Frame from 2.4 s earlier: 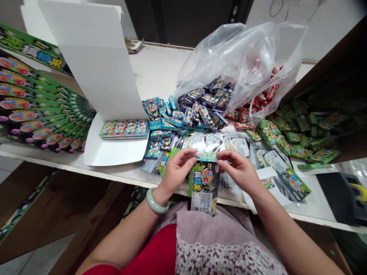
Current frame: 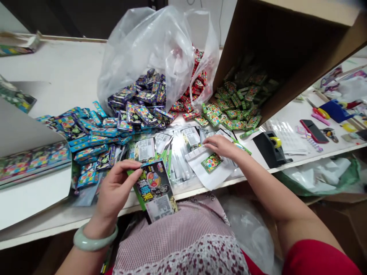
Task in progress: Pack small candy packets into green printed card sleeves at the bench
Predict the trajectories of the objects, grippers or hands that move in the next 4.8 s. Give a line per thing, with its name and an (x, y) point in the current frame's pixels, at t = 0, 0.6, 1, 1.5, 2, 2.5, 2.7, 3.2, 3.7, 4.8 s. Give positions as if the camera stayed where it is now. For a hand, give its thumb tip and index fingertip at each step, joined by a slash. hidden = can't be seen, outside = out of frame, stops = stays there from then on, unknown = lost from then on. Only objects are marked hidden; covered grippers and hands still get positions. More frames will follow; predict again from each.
green and black printed card sleeve: (155, 191) (151, 189) (153, 192) (139, 205) (142, 203) outside (5, 171) (2, 169) stops
green and black printed card sleeve: hidden hidden hidden hidden hidden (110, 189) (110, 189) (125, 172) (131, 171) (130, 179)
left hand: (139, 170)/(137, 168) (136, 169)/(134, 167) (142, 170)/(140, 168) (135, 174)/(137, 176) (145, 180)/(139, 172) outside (12, 176)/(27, 160) (142, 184)/(140, 165) (142, 167)/(140, 153) (140, 163)/(142, 156)
right hand: (205, 146)/(202, 146) (202, 143)/(204, 144) (195, 134)/(198, 135) (140, 168)/(145, 166) (143, 171)/(149, 167) (135, 169)/(141, 166) (134, 193)/(138, 193) (147, 154)/(144, 147) (151, 143)/(154, 142) (153, 167)/(153, 160)

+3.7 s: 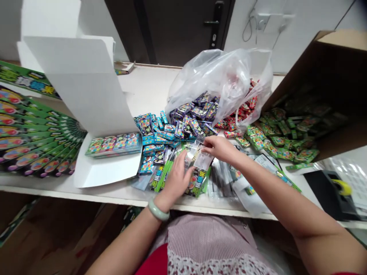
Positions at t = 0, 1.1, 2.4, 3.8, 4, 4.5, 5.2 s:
green and black printed card sleeve: (199, 170) (214, 176) (212, 192) (215, 216) (215, 214) (220, 207) (233, 198)
left hand: (195, 169)/(195, 156) (204, 166)/(200, 159) (202, 171)/(199, 160) (208, 177)/(207, 183) (207, 178)/(208, 184) (208, 180)/(210, 176) (200, 171)/(200, 168)
right hand: (204, 150)/(206, 150) (213, 172)/(209, 166) (222, 193)/(221, 174) (223, 179)/(224, 181) (225, 178)/(226, 182) (225, 182)/(224, 182) (261, 178)/(251, 172)

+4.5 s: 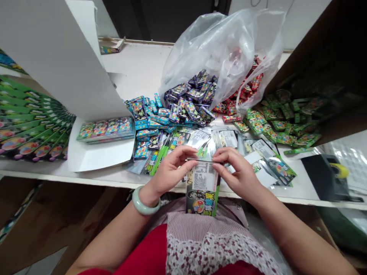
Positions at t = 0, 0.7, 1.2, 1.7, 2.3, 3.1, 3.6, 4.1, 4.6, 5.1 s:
green and black printed card sleeve: (203, 189) (203, 181) (203, 179) (204, 179) (202, 187) (194, 172) (188, 150) (185, 154) (189, 153) (191, 156)
green candy packet: hidden hidden hidden hidden hidden hidden hidden hidden (264, 125) (221, 153)
white sticker backing sheet: (259, 171) (248, 171) (247, 171) (248, 170) (249, 177) stops
left hand: (197, 163)/(199, 160) (190, 155)/(190, 152) (190, 153)/(188, 151) (193, 154)/(192, 152) (197, 157)/(197, 159) (176, 143)/(177, 139) (170, 152)/(163, 147) (169, 158)/(163, 150) (172, 158)/(168, 153) (218, 157)/(214, 150)
right hand: (214, 166)/(213, 165) (253, 161)/(244, 156) (243, 148)/(240, 147) (247, 145)/(246, 146) (199, 155)/(208, 159) (222, 149)/(217, 151) unknown

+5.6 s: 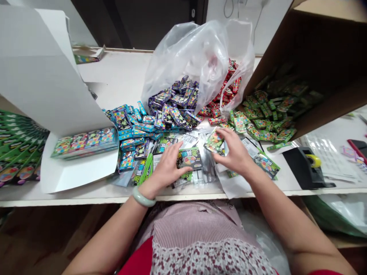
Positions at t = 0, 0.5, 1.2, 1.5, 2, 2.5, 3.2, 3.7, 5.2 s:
green and black printed card sleeve: (180, 162) (182, 160) (182, 166) (174, 160) (171, 160) (171, 165) (181, 167) (181, 169) (173, 158)
green candy packet: (214, 142) (211, 151) hidden hidden hidden hidden hidden hidden hidden
red candy packet: hidden (218, 119) (218, 119) (215, 118) (215, 126) (215, 141) (206, 163) (202, 165) hidden
left hand: (194, 168)/(187, 144) (182, 174)/(181, 146) (184, 180)/(184, 152) (176, 173)/(174, 146) (173, 172)/(169, 145) (173, 177)/(170, 150) (182, 183)/(183, 153) (180, 184)/(181, 155) (176, 175)/(168, 147)
right hand: (212, 153)/(212, 132) (216, 163)/(206, 148) (204, 170)/(194, 154) (217, 122)/(213, 121) (215, 127)/(216, 127) (215, 149)/(213, 131) (210, 173)/(198, 152) (205, 174)/(194, 155) (202, 151)/(198, 133)

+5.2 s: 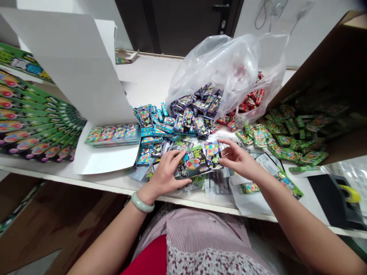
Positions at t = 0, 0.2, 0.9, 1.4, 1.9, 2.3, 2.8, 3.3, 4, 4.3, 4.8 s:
green and black printed card sleeve: (190, 163) (191, 167) (187, 172) (193, 174) (178, 175) (150, 177) (160, 170) (165, 173) (180, 172) (185, 169) (199, 194)
purple candy packet: (213, 154) (212, 160) (211, 169) (213, 170) hidden hidden hidden hidden hidden hidden hidden
blue candy packet: hidden hidden hidden hidden hidden (166, 125) (199, 159) (202, 155) (199, 168) (202, 163) hidden
left hand: (190, 180)/(187, 151) (190, 183)/(188, 154) (187, 188)/(188, 157) (189, 193)/(192, 160) (179, 196)/(175, 161) (156, 194)/(147, 163) (160, 187)/(154, 158) (167, 187)/(165, 159) (180, 191)/(177, 160) (188, 187)/(180, 159) (193, 185)/(190, 163)
right hand: (220, 161)/(217, 141) (221, 166)/(215, 149) (217, 183)/(205, 157) (218, 181)/(204, 156) (195, 159)/(190, 151) (166, 133)/(161, 130) (207, 155)/(201, 156) (202, 164)/(201, 145) (202, 183)/(191, 155) (199, 172)/(197, 158) (211, 173)/(210, 164)

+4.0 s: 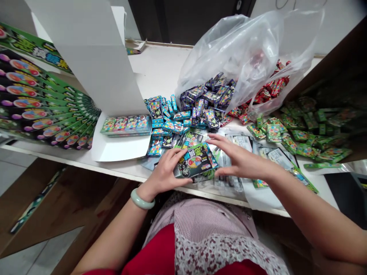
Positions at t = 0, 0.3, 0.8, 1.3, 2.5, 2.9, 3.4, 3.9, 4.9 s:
green and black printed card sleeve: (192, 162) (197, 159) (211, 184) (209, 181) (209, 188) (210, 182) (213, 181) (211, 180) (211, 187)
white sticker backing sheet: (264, 191) (264, 191) (264, 191) (264, 191) (264, 191) (264, 191) (269, 182) (263, 184) (258, 187)
left hand: (192, 180)/(190, 150) (200, 176)/(193, 148) (205, 174)/(202, 153) (201, 156)/(201, 150) (204, 167)/(204, 163) (203, 160)/(204, 158) (204, 157)/(205, 155) (202, 157)/(202, 155) (208, 161)/(209, 161)
right hand: (214, 173)/(204, 145) (212, 162)/(210, 148) (223, 164)/(222, 155) (220, 159)/(221, 156) (222, 168)/(221, 166) (241, 170)/(241, 157) (266, 161)/(261, 157) (253, 157)/(250, 158) (214, 157)/(219, 160)

